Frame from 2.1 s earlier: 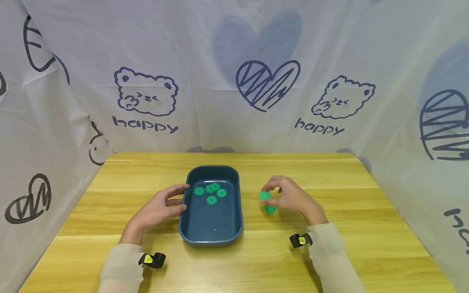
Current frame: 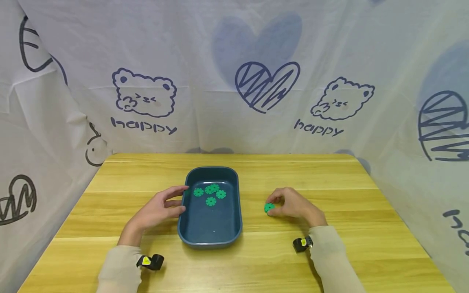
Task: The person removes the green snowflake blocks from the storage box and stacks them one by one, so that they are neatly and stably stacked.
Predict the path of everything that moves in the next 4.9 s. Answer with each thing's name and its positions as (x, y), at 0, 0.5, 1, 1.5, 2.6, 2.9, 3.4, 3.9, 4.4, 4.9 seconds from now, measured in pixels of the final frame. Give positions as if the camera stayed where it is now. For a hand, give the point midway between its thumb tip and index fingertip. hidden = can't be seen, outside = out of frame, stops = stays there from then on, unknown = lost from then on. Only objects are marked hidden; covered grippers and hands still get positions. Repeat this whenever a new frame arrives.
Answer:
right hand: (264, 206) (264, 207) (264, 208) (264, 208) (265, 201) (261, 196) (241, 190) (220, 193) (211, 196) (207, 200)

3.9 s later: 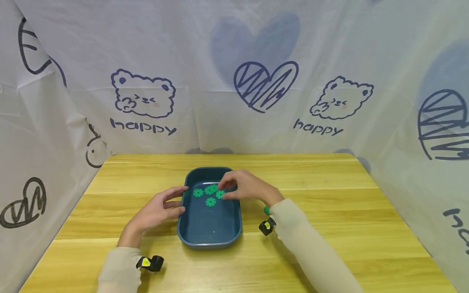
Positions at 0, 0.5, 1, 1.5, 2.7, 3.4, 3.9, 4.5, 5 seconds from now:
green snowflake block: (210, 202) (210, 202) (210, 202) (210, 202) (208, 199) (228, 193) (247, 193) (261, 201) (266, 203)
right hand: (220, 193) (211, 197) (207, 200) (208, 201) (206, 198) (226, 193) (244, 193) (257, 200) (262, 202)

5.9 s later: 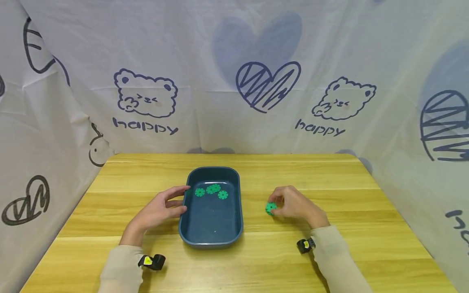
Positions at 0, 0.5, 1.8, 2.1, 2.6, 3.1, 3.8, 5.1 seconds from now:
right hand: (265, 205) (266, 207) (265, 208) (265, 208) (265, 209) (265, 209) (265, 209) (229, 186)

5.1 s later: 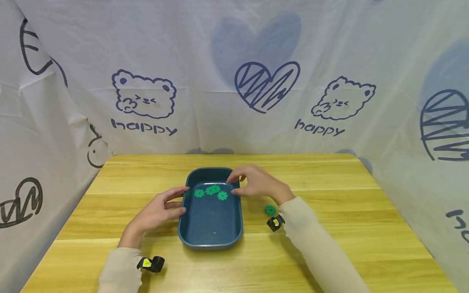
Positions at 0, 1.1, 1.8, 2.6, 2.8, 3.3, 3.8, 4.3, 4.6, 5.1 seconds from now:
green snowflake block: (222, 195) (221, 196) (221, 199) (215, 196) (218, 195) (234, 191) (253, 197) (265, 202) (269, 206) (271, 209)
right hand: (228, 187) (220, 194) (218, 196) (214, 195) (216, 194) (231, 191) (249, 196) (260, 201) (264, 204) (266, 206)

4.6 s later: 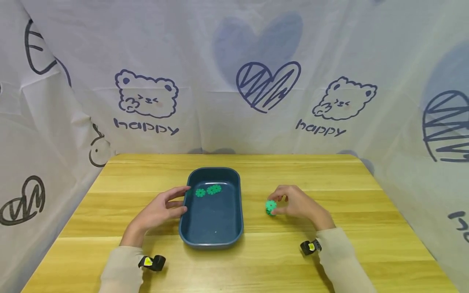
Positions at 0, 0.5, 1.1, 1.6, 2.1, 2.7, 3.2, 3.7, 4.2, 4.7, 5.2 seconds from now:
right hand: (265, 204) (267, 206) (267, 207) (267, 208) (266, 208) (267, 207) (263, 199) (244, 184) (222, 187) (215, 187) (213, 188)

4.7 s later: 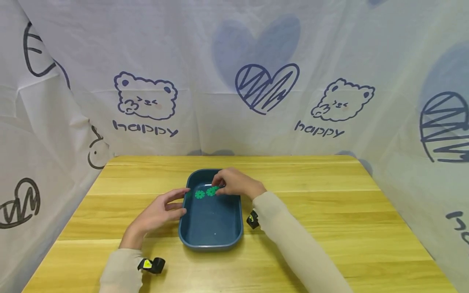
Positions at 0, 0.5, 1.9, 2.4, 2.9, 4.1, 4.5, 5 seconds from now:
green snowflake block: (215, 190) (217, 189) (220, 196) (217, 195) (219, 190) (256, 192) (265, 201) (270, 206)
right hand: (214, 188) (213, 189) (217, 195) (214, 192) (215, 189) (251, 193) (260, 200) (264, 206)

